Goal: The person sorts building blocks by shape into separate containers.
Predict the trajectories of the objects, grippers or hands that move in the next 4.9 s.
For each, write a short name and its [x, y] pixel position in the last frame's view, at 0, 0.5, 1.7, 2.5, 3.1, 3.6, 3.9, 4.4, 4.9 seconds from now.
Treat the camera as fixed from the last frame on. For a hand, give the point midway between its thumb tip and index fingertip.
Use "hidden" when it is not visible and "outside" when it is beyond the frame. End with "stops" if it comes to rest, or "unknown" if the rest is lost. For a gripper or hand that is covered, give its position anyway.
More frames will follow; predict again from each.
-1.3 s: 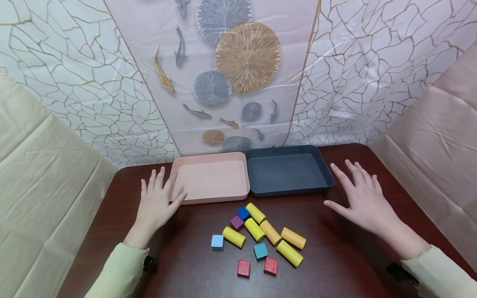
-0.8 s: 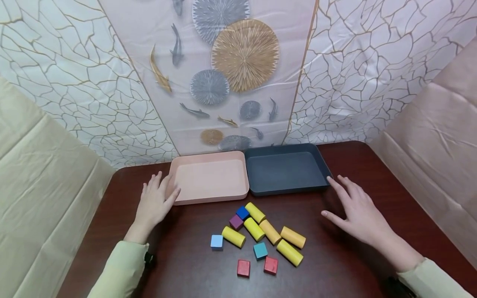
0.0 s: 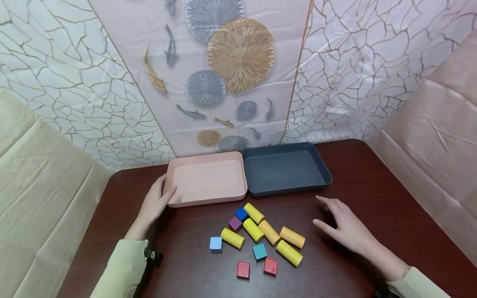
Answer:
orange-yellow cylinder block: [293, 238] [293, 238] [293, 237] [289, 222] [281, 205] [271, 194] [264, 187] [255, 177] [247, 170]
right hand: [318, 207] [309, 219] [302, 238] [299, 220] [290, 203] [280, 190] [272, 184] [261, 173] [250, 166]

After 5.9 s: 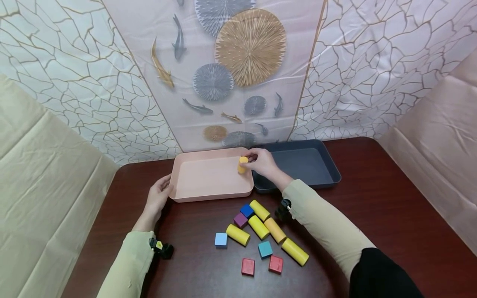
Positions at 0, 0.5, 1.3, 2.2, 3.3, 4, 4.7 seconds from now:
right hand: [247, 160] [245, 162] [247, 161] [254, 161] [262, 184] [268, 195] [266, 202]

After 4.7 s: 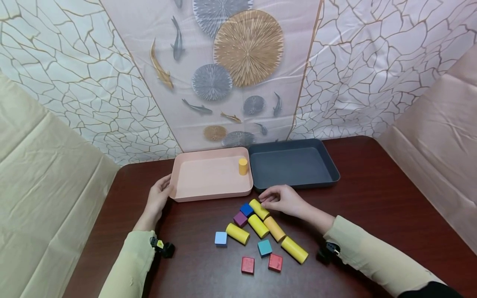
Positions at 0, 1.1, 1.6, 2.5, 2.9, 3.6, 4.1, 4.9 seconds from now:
yellow cylinder block: [259, 209] [259, 209] [260, 209] [261, 209] [259, 206] [254, 191] [250, 178] [247, 170]
right hand: [265, 201] [260, 205] [261, 205] [261, 203] [260, 200] [257, 185] [255, 172] [253, 165]

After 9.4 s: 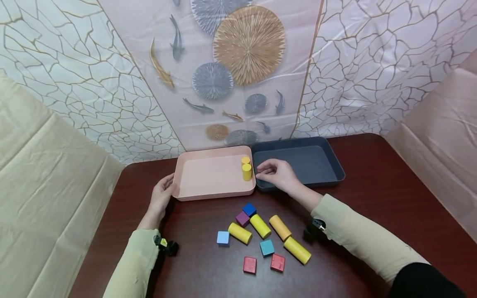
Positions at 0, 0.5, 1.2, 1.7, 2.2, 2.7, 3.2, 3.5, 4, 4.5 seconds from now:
right hand: [262, 172] [266, 181] [274, 193] [276, 203] [278, 210] [278, 215] stops

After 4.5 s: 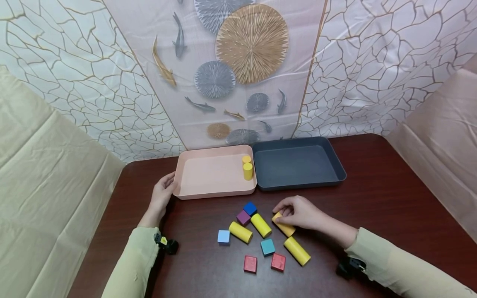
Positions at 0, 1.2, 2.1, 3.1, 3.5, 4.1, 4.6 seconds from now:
orange-yellow cylinder block: [284, 224] [267, 195] [255, 176] [250, 180] stops
right hand: [278, 216] [269, 187] [260, 169] [255, 174] stops

